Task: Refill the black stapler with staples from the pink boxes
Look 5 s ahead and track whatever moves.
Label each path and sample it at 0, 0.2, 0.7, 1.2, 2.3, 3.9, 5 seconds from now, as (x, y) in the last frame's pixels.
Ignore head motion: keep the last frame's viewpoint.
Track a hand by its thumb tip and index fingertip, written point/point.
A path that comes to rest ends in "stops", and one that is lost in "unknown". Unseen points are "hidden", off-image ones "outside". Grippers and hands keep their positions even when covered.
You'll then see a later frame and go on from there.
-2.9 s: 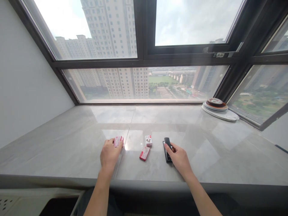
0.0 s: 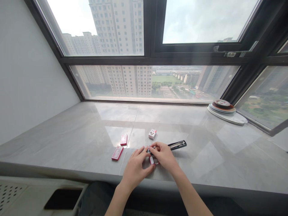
black stapler: (167, 148) (167, 148) (166, 148) (168, 148) (160, 147) hidden (124, 144)
pink staple box with sliding tray: (153, 161) (153, 160) (160, 159) (160, 158) (125, 149) (116, 150) (117, 149)
small pink staple box: (124, 140) (124, 140) (124, 140) (124, 140) (124, 140) (116, 136) (116, 137)
small white printed box: (153, 134) (153, 134) (153, 134) (153, 134) (153, 134) hidden (121, 138)
left hand: (152, 165)/(153, 158) (152, 165)/(153, 156) (149, 157)/(149, 163) (157, 157)/(157, 152) (130, 149)/(127, 144) (113, 142)/(118, 139) (156, 156)/(156, 144)
right hand: (150, 147)/(151, 150) (150, 154)/(151, 157) (172, 156)/(174, 163) (181, 146)/(179, 141) (162, 148)/(164, 146) unknown

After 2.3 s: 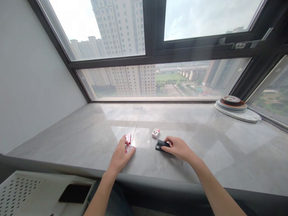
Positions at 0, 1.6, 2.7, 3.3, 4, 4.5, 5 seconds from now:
black stapler: (163, 146) hidden (127, 143) (126, 143) (163, 144) (171, 143) (171, 143)
pink staple box with sliding tray: (129, 148) (120, 149) (120, 148) (120, 148) (120, 148) (120, 148) (140, 155)
small pink staple box: (128, 139) (120, 136) stops
small white printed box: (156, 133) hidden (124, 137) stops
left hand: (133, 148)/(131, 143) (116, 141)/(121, 138) (159, 155)/(159, 143) (157, 156)/(157, 143) (158, 159)/(163, 150) (153, 154)/(156, 145) (140, 160)/(144, 152)

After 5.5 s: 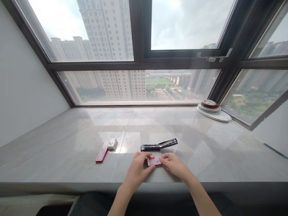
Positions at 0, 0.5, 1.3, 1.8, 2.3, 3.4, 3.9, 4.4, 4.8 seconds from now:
black stapler: (159, 146) (159, 146) (159, 146) (159, 146) (161, 150) (152, 151) (162, 148) (155, 153) (153, 152)
pink staple box with sliding tray: (154, 161) (160, 161) (159, 160) (158, 161) (156, 162) (156, 162) (160, 162) (149, 155) (147, 159)
left hand: (152, 167)/(153, 156) (151, 166)/(152, 155) (150, 160)/(150, 155) (144, 151)/(143, 146) (147, 160)/(147, 154) (147, 159)/(147, 153) (150, 169)/(165, 163) (148, 165)/(149, 146) (106, 154)/(101, 150)
right hand: (159, 157)/(163, 164) (168, 156)/(168, 157) (167, 161)/(166, 155) (157, 162)/(156, 161) (149, 153)/(147, 154) (154, 153)/(155, 150) (160, 145)/(164, 144) (157, 150)/(155, 148) (162, 150)/(160, 147)

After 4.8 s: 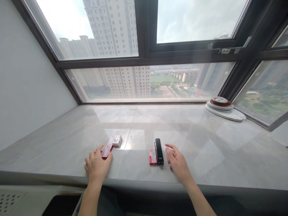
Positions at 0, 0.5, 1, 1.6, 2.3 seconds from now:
long pink staple box: (107, 151) (142, 157) (155, 157) (154, 158) hidden
small pink staple box: (112, 140) (112, 140) (112, 140) (110, 146) (156, 157)
left hand: (111, 151)/(106, 146) (143, 164)/(143, 151) (156, 160)/(155, 145) (111, 155)/(109, 148) (157, 165)/(157, 151)
right hand: (168, 149)/(166, 146) (161, 152)/(161, 149) (165, 156)/(165, 152) stops

